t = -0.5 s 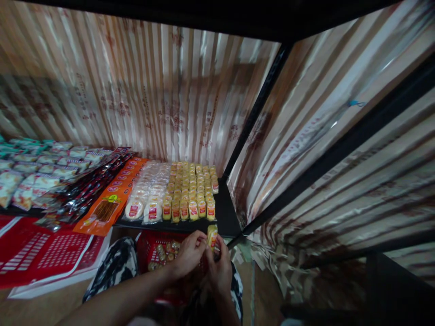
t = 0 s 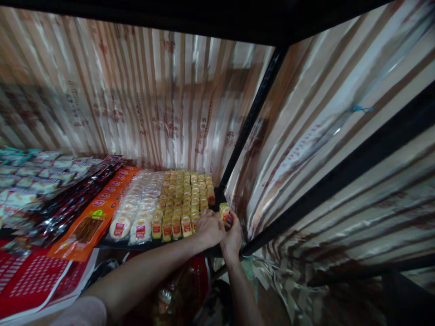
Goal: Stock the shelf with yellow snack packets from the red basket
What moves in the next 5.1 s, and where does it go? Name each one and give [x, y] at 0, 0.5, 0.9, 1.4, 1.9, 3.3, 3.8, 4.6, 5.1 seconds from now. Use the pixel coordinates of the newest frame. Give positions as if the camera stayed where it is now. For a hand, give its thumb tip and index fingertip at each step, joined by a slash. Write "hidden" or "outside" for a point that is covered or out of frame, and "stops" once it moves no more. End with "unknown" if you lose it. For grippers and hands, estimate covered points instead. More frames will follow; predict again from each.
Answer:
yellow snack packet: [226, 215] [217, 200] [214, 198] stops
left hand: [220, 221]/[222, 219] [219, 210]/[217, 204] [216, 208]/[216, 205] [215, 207]/[216, 206] [215, 207]/[215, 204] [173, 298]/[181, 294] unknown
right hand: [222, 220]/[229, 211] [219, 208]/[219, 201] [216, 208]/[214, 203] [215, 207]/[215, 201] [215, 206]/[214, 198] [180, 287]/[175, 281] unknown

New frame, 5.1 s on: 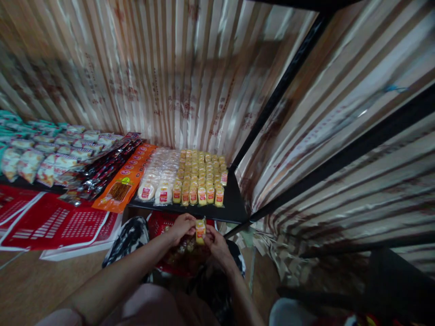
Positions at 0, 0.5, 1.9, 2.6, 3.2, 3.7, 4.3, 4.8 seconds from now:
yellow snack packet: [200, 232] [227, 212] [227, 181] stops
left hand: [198, 221]/[196, 222] [223, 206]/[226, 201] [232, 191]/[231, 185] [231, 191]/[229, 185] [234, 210]/[237, 204] [194, 247]/[197, 248] [202, 259]/[201, 258] [184, 233]/[187, 226]
right hand: [202, 234]/[199, 226] [231, 215]/[229, 208] [228, 187]/[228, 181] [228, 187]/[232, 177] [232, 203]/[231, 195] [197, 247]/[191, 242] [198, 251]/[193, 254] [195, 234]/[195, 224]

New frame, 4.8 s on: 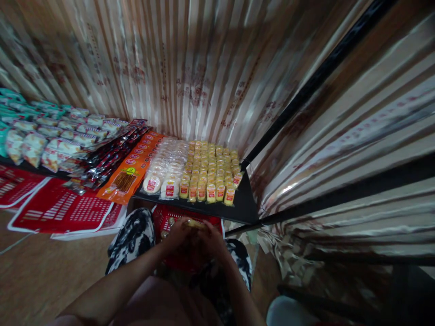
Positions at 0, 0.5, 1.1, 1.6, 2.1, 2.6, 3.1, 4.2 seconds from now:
yellow snack packet: [196, 224] [203, 227] [216, 224] [237, 218] [248, 192] [238, 185] stops
left hand: [189, 230]/[193, 222] [201, 231]/[202, 223] [214, 227]/[219, 211] [238, 215]/[248, 201] [242, 207]/[248, 198] [237, 206]/[240, 196] stops
right hand: [201, 232]/[201, 221] [212, 238]/[213, 230] [227, 237]/[226, 235] [241, 222]/[241, 215] [249, 194]/[249, 193] [241, 186]/[242, 182] [241, 186]/[242, 182] [240, 185]/[243, 178]

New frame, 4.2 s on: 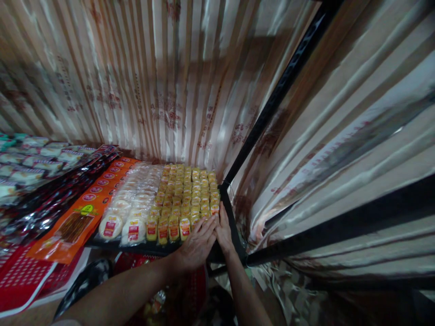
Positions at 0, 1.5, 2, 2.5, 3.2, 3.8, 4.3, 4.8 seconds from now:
yellow snack packet: hidden hidden hidden hidden [171, 278] [184, 278] [188, 268] [198, 275]

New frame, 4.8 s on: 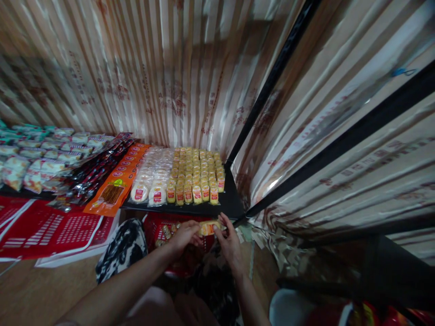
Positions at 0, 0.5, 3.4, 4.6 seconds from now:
yellow snack packet: [209, 228] [213, 223] [222, 187] [222, 187]
left hand: [203, 224]/[201, 228] [209, 214]/[209, 220] unknown

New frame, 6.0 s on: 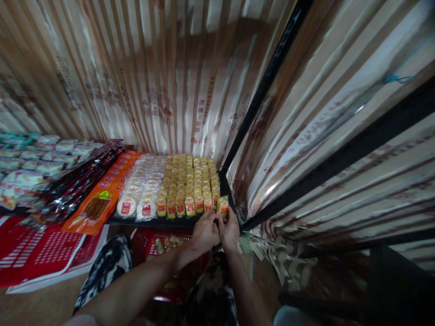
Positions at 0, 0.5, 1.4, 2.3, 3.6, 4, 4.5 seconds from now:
yellow snack packet: [223, 208] [219, 205] [218, 201] [216, 198] stops
left hand: [212, 227]/[221, 220] [209, 225]/[218, 221] [212, 224]/[221, 211] [214, 220]/[220, 211] [217, 219]/[220, 207] stops
right hand: [221, 212]/[227, 206] [220, 211]/[223, 204] [222, 209]/[221, 204] [224, 183]/[218, 179] unknown

